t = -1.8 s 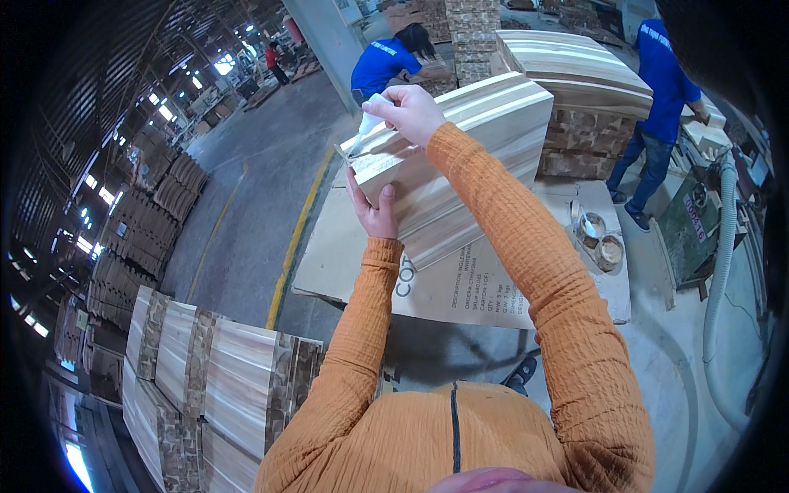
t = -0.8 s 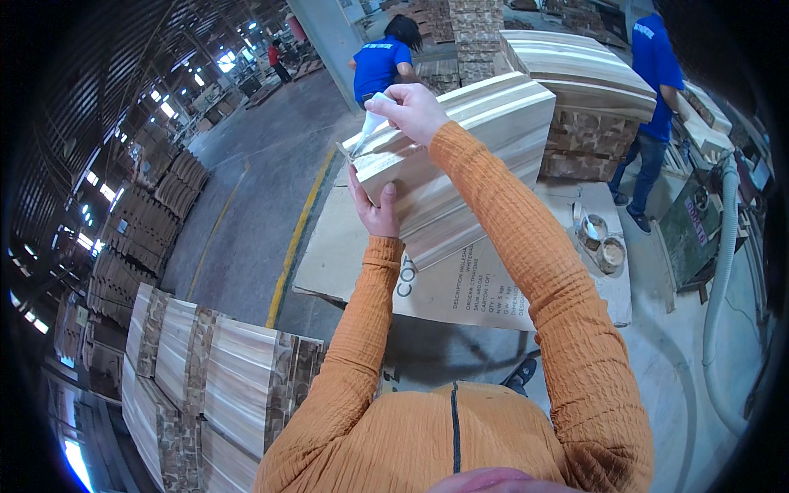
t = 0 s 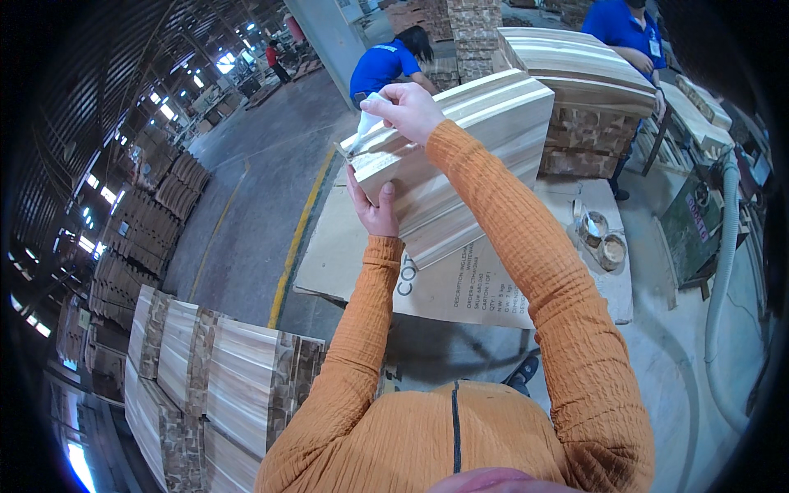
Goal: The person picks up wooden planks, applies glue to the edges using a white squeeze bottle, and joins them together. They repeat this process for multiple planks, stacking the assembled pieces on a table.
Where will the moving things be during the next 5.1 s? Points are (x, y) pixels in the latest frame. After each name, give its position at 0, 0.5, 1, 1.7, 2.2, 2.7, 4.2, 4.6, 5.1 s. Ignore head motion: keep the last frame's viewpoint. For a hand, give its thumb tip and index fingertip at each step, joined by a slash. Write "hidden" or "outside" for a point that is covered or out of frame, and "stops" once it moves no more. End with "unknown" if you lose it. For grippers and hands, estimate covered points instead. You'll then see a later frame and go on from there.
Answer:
white glue squeeze bottle: (370, 117) (368, 116) (369, 116) (370, 118) (370, 118) (370, 117) (392, 86) (407, 80) (406, 79)
left hand: (388, 183)/(350, 166) (386, 183)/(348, 167) (386, 183)/(349, 166) (388, 184)/(348, 166) (389, 183)/(349, 166) (389, 183)/(350, 165) (410, 221)/(352, 185) (380, 216)/(352, 197) (354, 163)/(355, 173)
right hand: (363, 105)/(374, 114) (360, 105)/(372, 115) (362, 105)/(371, 113) (364, 106)/(373, 114) (365, 105)/(375, 115) (363, 104)/(373, 112) (388, 93)/(394, 86) (401, 83)/(403, 86) (403, 81)/(404, 84)

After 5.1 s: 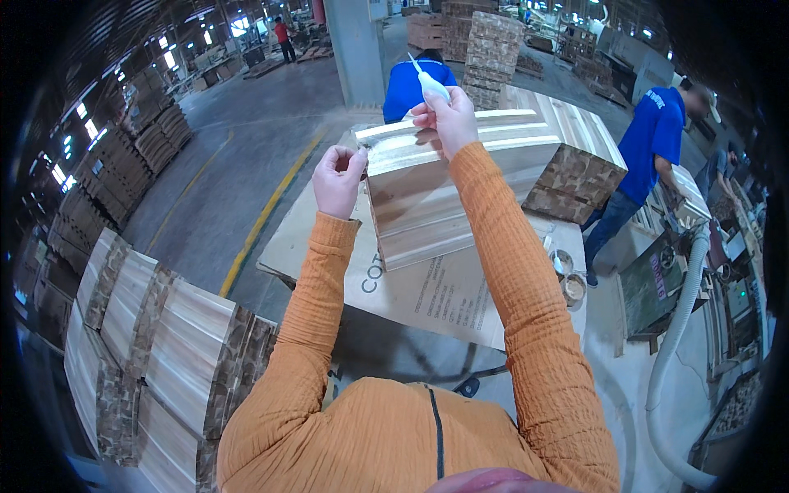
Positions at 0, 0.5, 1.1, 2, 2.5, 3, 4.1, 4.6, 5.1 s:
bundle of wooden panels: (444, 187) (438, 184) (436, 178) (438, 177) (436, 181) (435, 180) (428, 176) stops
left hand: (362, 151)/(359, 161) (359, 149)/(364, 152) (365, 148)/(369, 148) (357, 129)/(370, 140) (356, 135)/(370, 150) (357, 138)/(371, 153) (373, 145)/(375, 148) (365, 142)/(365, 141) (369, 145)/(364, 144)

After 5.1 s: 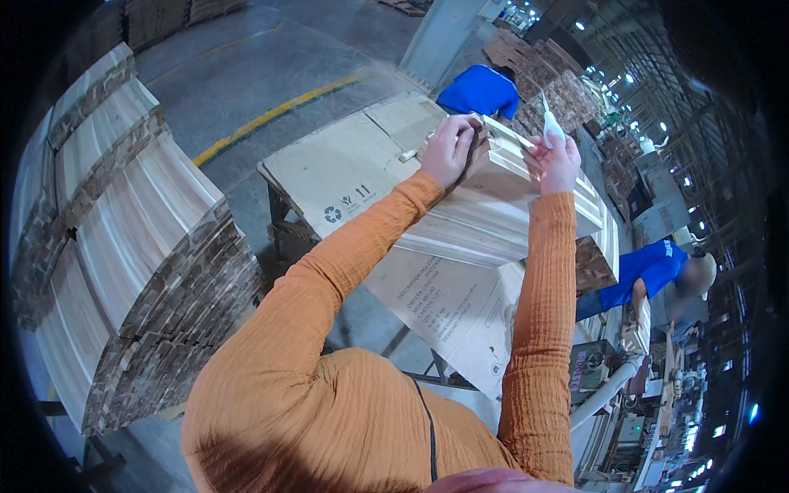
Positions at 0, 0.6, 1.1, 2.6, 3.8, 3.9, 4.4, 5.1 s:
left hand: (477, 135)/(471, 130) (480, 132)/(478, 129) (479, 129)/(478, 125) (481, 133)/(476, 127) (478, 129)/(481, 124) (483, 135)/(487, 128) (484, 128)/(488, 126) (461, 214)/(446, 151)

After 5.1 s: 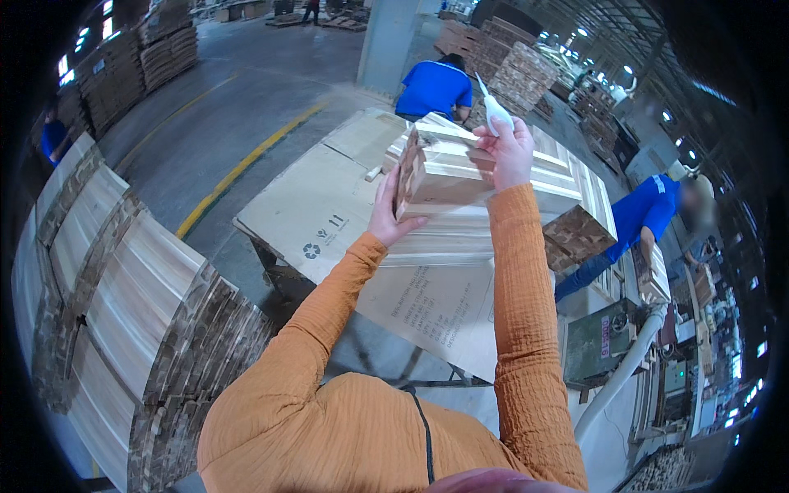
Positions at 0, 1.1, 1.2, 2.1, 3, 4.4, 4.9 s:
bundle of wooden panels: (466, 197) (481, 247) (489, 258) (520, 289) stops
white glue squeeze bottle: (497, 115) (593, 254) (589, 271) (603, 295) (607, 285) (611, 277) (613, 278)
left hand: (427, 222)/(396, 164) (511, 252)/(537, 198) (518, 265)/(546, 216) (551, 300)/(555, 259) stops
right hand: (495, 114)/(492, 115) (595, 261)/(588, 253) (590, 277)/(584, 273) (607, 298)/(603, 292) (611, 284)/(605, 284) (615, 275)/(610, 275) (617, 278)/(613, 280)

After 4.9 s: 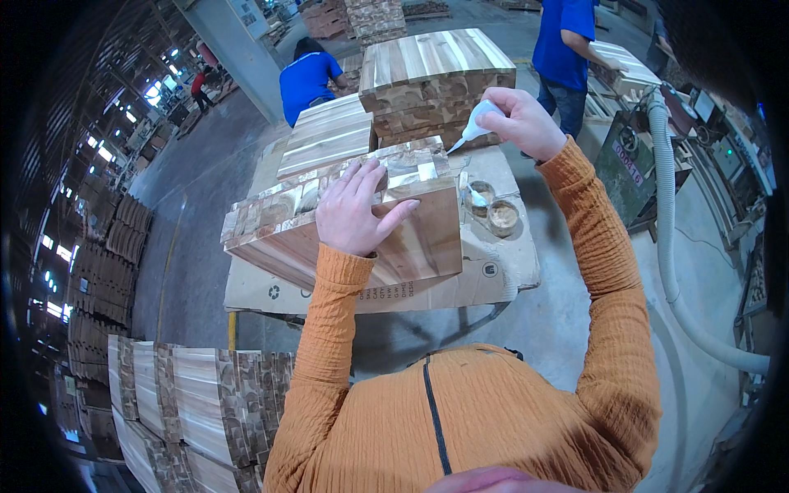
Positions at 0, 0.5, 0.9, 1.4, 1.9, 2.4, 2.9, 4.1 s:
bundle of wooden panels: (361, 227) (361, 227) (360, 228) (360, 229) (359, 229) (360, 230) (359, 228) (385, 218)
white glue squeeze bottle: (478, 121) (469, 119) (466, 119) (467, 117) (466, 117) (468, 117) (470, 117) (544, 233)
right hand: (480, 117)/(485, 122) (468, 118)/(477, 117) (465, 118)/(471, 115) (466, 116)/(472, 114) (464, 115)/(471, 114) (467, 115)/(473, 114) (470, 116)/(476, 115) (546, 238)/(542, 239)

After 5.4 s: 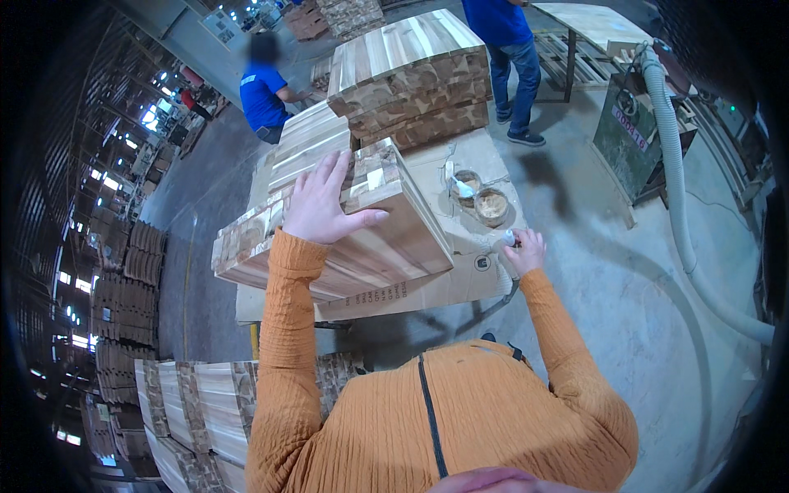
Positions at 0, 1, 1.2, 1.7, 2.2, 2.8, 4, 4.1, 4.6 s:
bundle of wooden panels: (345, 230) (300, 228) (280, 233) (250, 236) (220, 248) (232, 245) (236, 246) (229, 244) (212, 246)
left hand: (378, 217)/(344, 150) (230, 229)/(207, 167) (196, 236)/(175, 182) (161, 239)/(152, 197) (163, 247)/(149, 207) (175, 231)/(166, 187) (174, 215)/(168, 179) (169, 215)/(165, 183) (175, 270)/(167, 271)
right hand: (505, 249)/(512, 233) (509, 246)/(514, 234) (511, 244)/(516, 238) (513, 241)/(523, 223) (291, 243)/(279, 178) (309, 226)/(327, 162) (302, 215)/(314, 161) (296, 225)/(296, 167) (252, 249)/(238, 196)

